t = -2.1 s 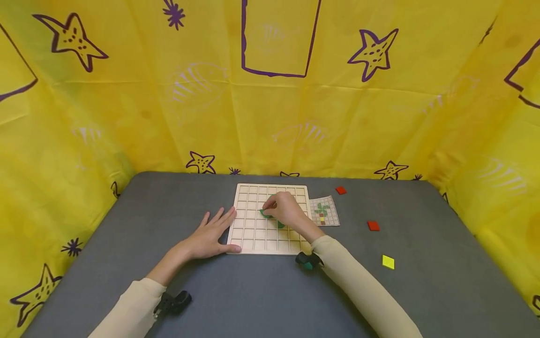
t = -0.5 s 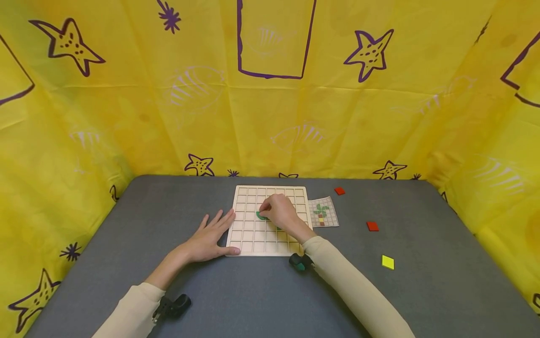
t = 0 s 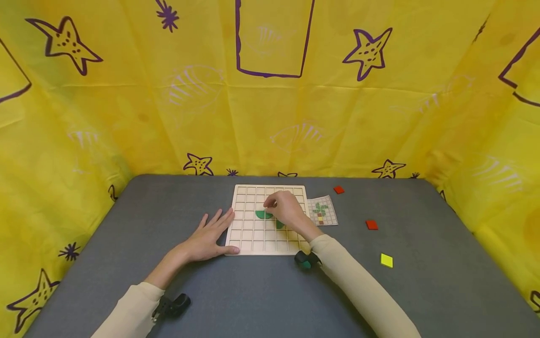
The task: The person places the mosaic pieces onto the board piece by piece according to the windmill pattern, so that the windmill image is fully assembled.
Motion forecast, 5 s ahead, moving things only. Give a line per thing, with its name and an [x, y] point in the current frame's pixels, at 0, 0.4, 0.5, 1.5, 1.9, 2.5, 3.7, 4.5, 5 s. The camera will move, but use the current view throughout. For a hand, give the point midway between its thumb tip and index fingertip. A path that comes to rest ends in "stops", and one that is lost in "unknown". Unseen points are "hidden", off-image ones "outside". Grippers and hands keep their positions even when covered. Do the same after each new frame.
red square tile: [371, 224] [371, 224] [371, 224] [371, 224] [371, 224] [371, 224] [354, 223] [318, 217] [301, 217]
right hand: [261, 210] [279, 206] [282, 206] [341, 213] [362, 219] [370, 227] [353, 224] [316, 219] [297, 218]

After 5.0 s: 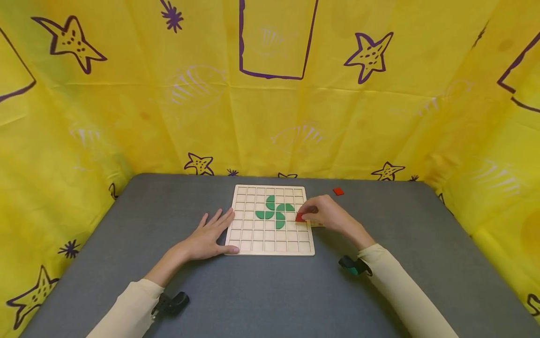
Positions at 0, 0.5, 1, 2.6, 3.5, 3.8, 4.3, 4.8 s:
red square tile: [300, 218] [285, 219] [272, 223] stops
right hand: [297, 219] [282, 220] [267, 222] [266, 223] [308, 218] [329, 222] [363, 241] [381, 263]

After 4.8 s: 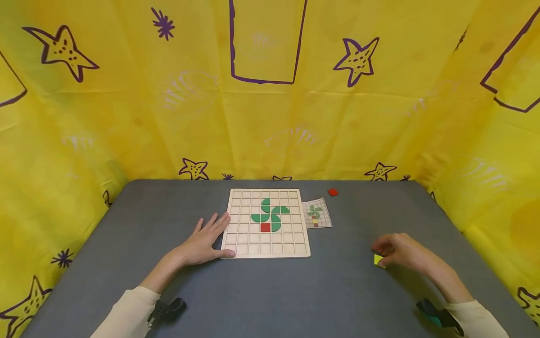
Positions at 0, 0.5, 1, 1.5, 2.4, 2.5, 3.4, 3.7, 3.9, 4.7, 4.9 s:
yellow square tile: [379, 260] [379, 259] [364, 254] [348, 234] [315, 225] [313, 226] [275, 230] [267, 234] stops
right hand: [375, 262] [376, 265] [363, 255] [346, 235] [312, 226] [310, 225] [270, 230] [262, 234] [260, 236] [263, 235] [273, 227]

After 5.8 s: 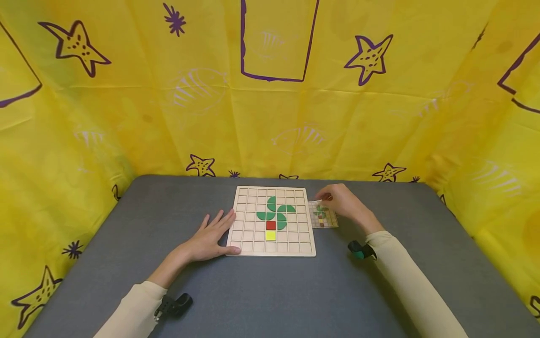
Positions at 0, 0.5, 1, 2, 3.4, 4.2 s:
red square tile: [339, 192] [339, 192] [339, 193] [339, 194] [320, 202] [295, 221]
right hand: [317, 201] [333, 192] [338, 194] [339, 194] [317, 202] [290, 224]

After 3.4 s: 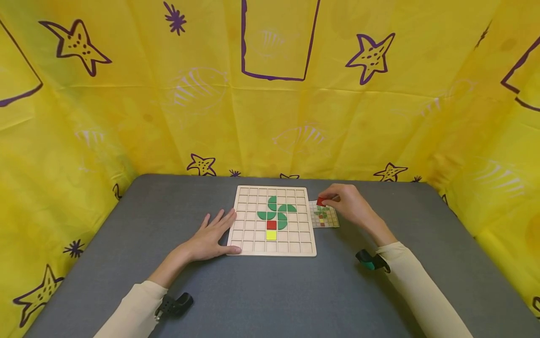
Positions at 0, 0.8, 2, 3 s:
red square tile: [321, 202] [295, 221] [272, 242] [271, 247]
right hand: [318, 202] [290, 223] [265, 243] [265, 247]

